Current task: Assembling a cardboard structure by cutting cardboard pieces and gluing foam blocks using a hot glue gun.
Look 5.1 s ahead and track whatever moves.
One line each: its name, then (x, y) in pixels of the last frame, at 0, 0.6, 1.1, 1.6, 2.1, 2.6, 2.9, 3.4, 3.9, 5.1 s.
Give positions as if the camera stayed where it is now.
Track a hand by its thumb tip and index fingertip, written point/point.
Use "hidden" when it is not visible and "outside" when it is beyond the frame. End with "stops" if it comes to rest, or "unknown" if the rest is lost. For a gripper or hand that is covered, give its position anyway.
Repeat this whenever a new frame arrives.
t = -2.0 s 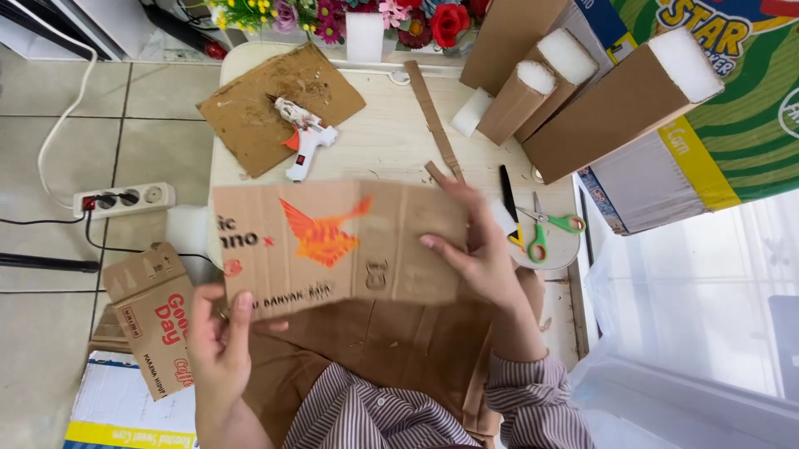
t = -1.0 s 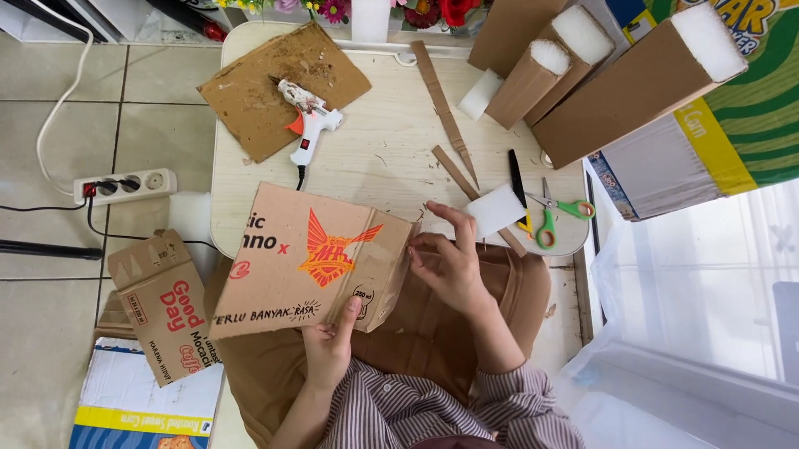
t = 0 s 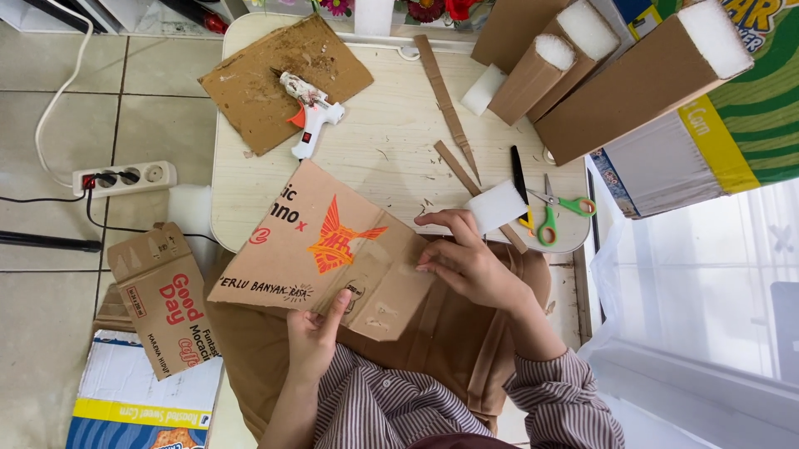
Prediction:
cardboard piece with orange winged logo: (322, 253) (302, 238) (366, 264) (371, 227) (361, 254) (399, 230) (407, 238) (398, 260) (420, 246) (396, 253)
left hand: (344, 299)/(348, 304) (332, 273)/(325, 296) (331, 286)/(334, 260) (325, 278)/(324, 265) (332, 273)/(323, 242) (344, 278)/(340, 273) (352, 282)/(343, 279) (351, 285)/(349, 281) (365, 291)/(357, 297) (345, 285)/(342, 288)
right hand: (426, 268)/(423, 264) (478, 317)/(475, 315) (409, 253)/(408, 243) (379, 264)/(392, 249) (367, 286)/(375, 271) (374, 288)/(385, 269) (375, 295)/(385, 276) (367, 297)/(382, 306) (394, 308)/(399, 286) (377, 286)/(387, 302)

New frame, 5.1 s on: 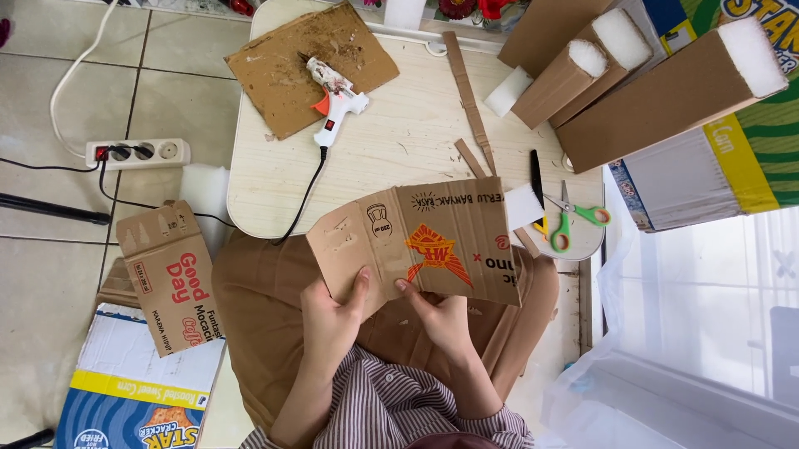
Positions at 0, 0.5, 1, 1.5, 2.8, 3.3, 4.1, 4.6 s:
cardboard piece with orange winged logo: (418, 246) (410, 248) (399, 252) (417, 258) (397, 208) (397, 218) (395, 230) (398, 231)
left hand: (368, 274)/(364, 277) (364, 291)/(365, 279) (351, 297)/(344, 282) (381, 262)/(358, 272) (373, 183)/(373, 181) (367, 203)/(376, 193) (370, 205)/(374, 201) (361, 206)/(377, 199)
right hand: (396, 278)/(405, 294) (426, 275)/(436, 262) (411, 275)/(430, 255) (456, 265)/(455, 248) (428, 184)/(427, 170) (429, 200)/(425, 196) (421, 210)/(420, 204) (425, 207)/(424, 208)

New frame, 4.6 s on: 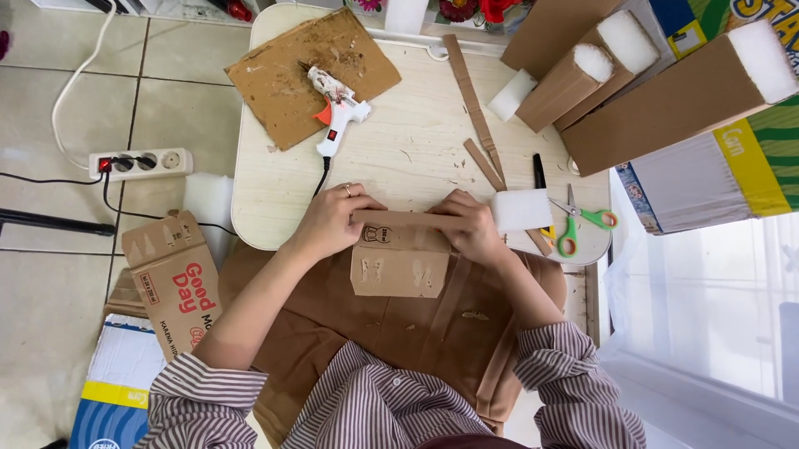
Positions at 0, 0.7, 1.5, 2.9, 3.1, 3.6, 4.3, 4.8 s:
cardboard piece with orange winged logo: (402, 244) (403, 244) (407, 249) (394, 276) (395, 289) (402, 262) (425, 246) (425, 259)
left hand: (364, 219)/(380, 212) (365, 219)/(376, 209) (373, 208)/(369, 201) (399, 233)/(393, 250) (399, 235)/(390, 262) (396, 223)/(392, 212) (374, 202)/(373, 190) (377, 208)/(379, 200)
right hand: (428, 219)/(427, 220) (431, 220)/(431, 213) (436, 205)/(448, 207) (424, 222)/(426, 216) (429, 232)/(421, 229) (434, 221)/(439, 214) (406, 193)/(408, 192) (400, 197)/(405, 203)

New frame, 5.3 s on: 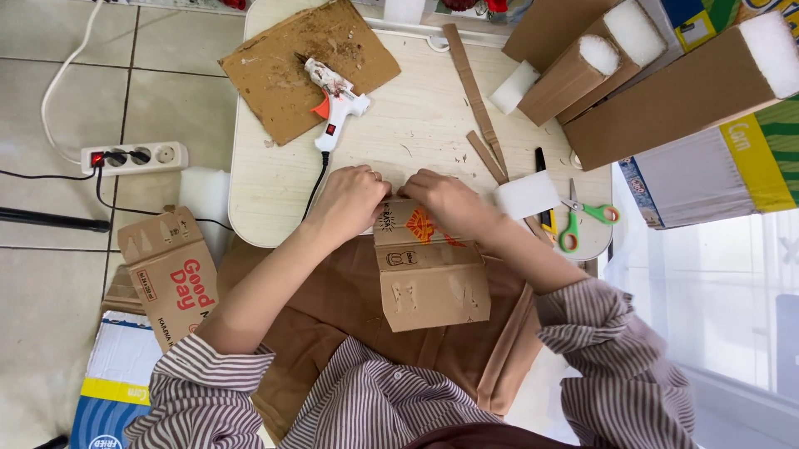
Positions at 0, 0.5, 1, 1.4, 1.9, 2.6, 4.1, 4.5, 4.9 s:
cardboard piece with orange winged logo: (429, 253) (429, 249) (432, 251) (430, 256) (413, 254) (345, 193) (369, 156) (385, 154) (387, 158)
white hot glue gun: (340, 100) (340, 100) (340, 100) (340, 100) (340, 100) (340, 100) (465, 167) (354, 184) (344, 186)
left hand: (378, 205)/(376, 198) (375, 195)/(374, 196) (393, 201)/(396, 201) (390, 204)/(395, 208) (394, 211)/(383, 192) (217, 267)/(280, 218) (336, 186)/(314, 163) (346, 196)/(316, 177) (346, 203)/(304, 178)
right hand: (426, 196)/(408, 195) (455, 185)/(449, 196) (447, 195)/(440, 194) (445, 203)/(439, 198) (460, 217)/(453, 203) (406, 187)/(419, 170) (481, 181)/(450, 177) (354, 206)/(349, 215) (342, 210)/(347, 217)

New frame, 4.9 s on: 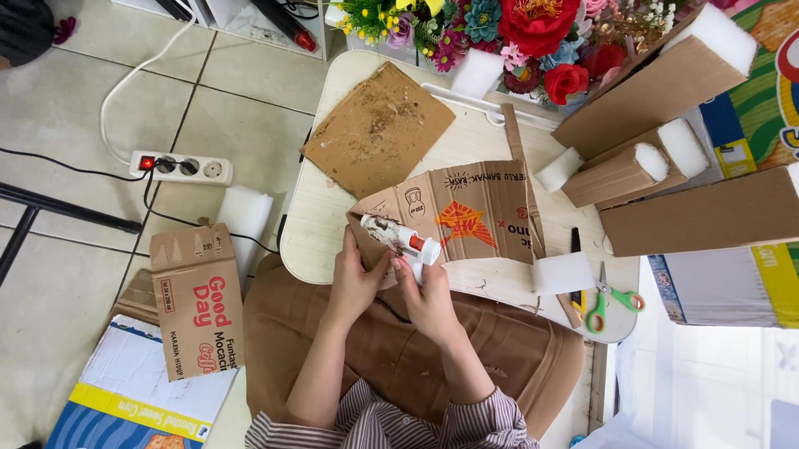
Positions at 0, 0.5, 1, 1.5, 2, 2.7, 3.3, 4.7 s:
white hot glue gun: (404, 241) (420, 234) (411, 242) (431, 237) (400, 255) (429, 242) (465, 222) (468, 230)
left hand: (397, 254)/(360, 221) (400, 254)/(376, 232) stops
right hand: (396, 262)/(398, 269) (409, 253)/(412, 266) (397, 264)/(401, 271) (416, 255)/(418, 268) (389, 279)/(393, 271) (413, 261)/(413, 265) (447, 235)/(443, 263) (455, 244)/(445, 260)

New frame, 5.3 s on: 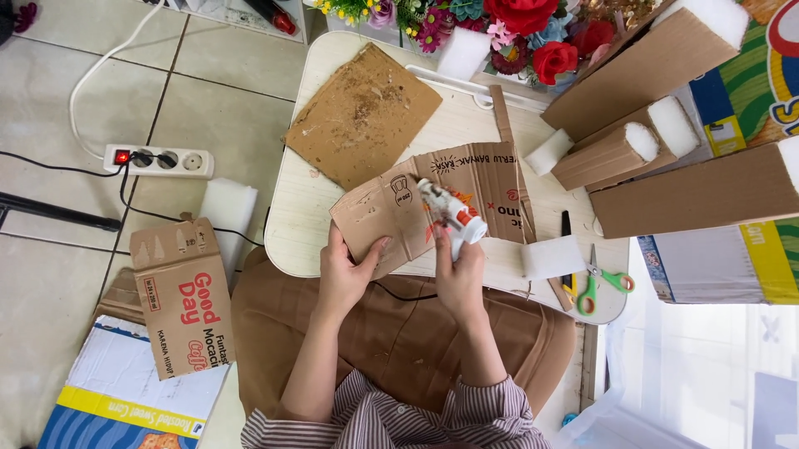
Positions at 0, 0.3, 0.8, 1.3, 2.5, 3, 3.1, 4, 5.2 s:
cardboard piece with orange winged logo: (428, 202) (427, 203) (427, 204) (431, 204) (431, 199) (382, 190) (300, 181) (437, 245) (508, 233)
white hot glue gun: (453, 213) (452, 208) (452, 207) (388, 248) (392, 249) (509, 218) (545, 207) (427, 154) (427, 154)
white foam block: (553, 257) (553, 257) (553, 257) (553, 257) (553, 257) (553, 257) (553, 257) (568, 260) (556, 318)
left hand: (392, 244)/(364, 222) (390, 243)/(364, 221) (389, 242)/(363, 222) (378, 248)/(360, 221) (376, 249)/(360, 223) (359, 238)/(329, 220) (289, 230)/(252, 228) (383, 308)/(378, 292) (475, 295)/(489, 257)
right hand: (435, 230)/(435, 229) (434, 227)/(441, 215) (438, 233)/(441, 221) (374, 271)/(385, 252) (381, 272)/(384, 256) (502, 226)/(489, 232) (547, 212)/(522, 209) (572, 287)/(563, 225) (541, 312)/(548, 275)

